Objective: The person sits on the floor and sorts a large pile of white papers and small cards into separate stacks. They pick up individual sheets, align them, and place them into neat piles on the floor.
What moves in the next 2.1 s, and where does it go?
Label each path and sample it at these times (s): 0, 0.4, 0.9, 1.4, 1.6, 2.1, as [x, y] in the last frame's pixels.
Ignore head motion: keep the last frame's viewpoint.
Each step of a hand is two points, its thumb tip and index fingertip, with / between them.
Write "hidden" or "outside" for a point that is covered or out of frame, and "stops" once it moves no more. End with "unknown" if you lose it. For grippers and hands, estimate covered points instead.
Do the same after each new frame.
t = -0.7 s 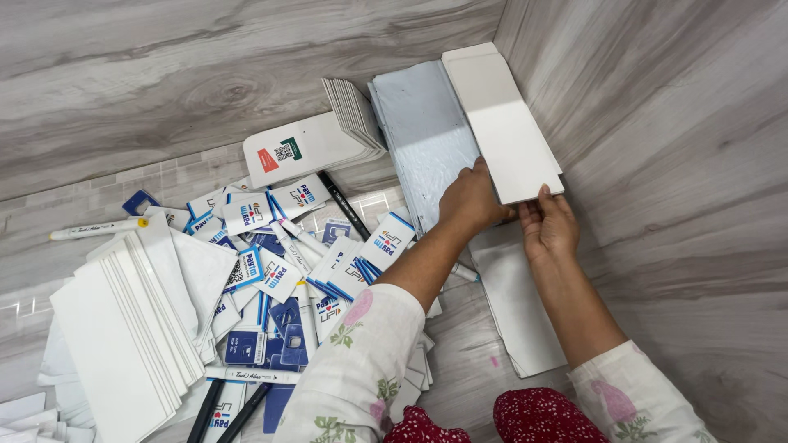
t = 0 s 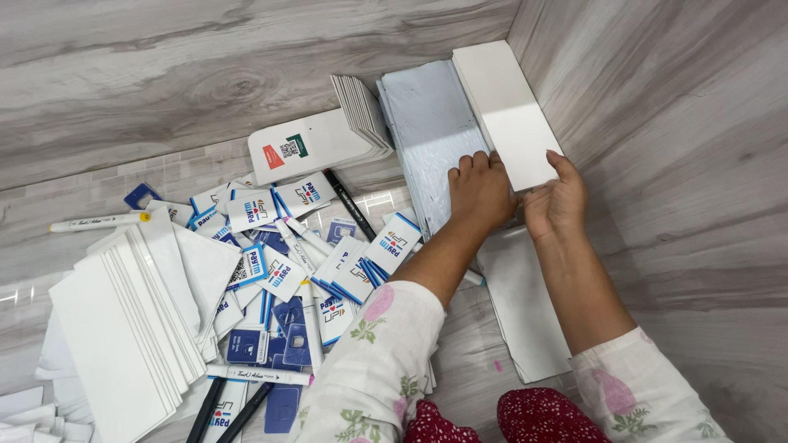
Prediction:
bunch of glossy white sheets: [126, 330] [126, 330] [132, 339] [165, 331] [175, 327] [194, 303]
left hand: [518, 200]/[494, 157] [342, 248]/[334, 226] [185, 319]/[145, 311] [200, 312]/[147, 305] [254, 292]/[229, 271] [214, 302]/[176, 287]
right hand: [552, 156]/[544, 153] [503, 207]/[524, 184] [297, 319]/[288, 318] [270, 318]/[274, 312] [268, 312]/[270, 308] [262, 324]/[278, 303]

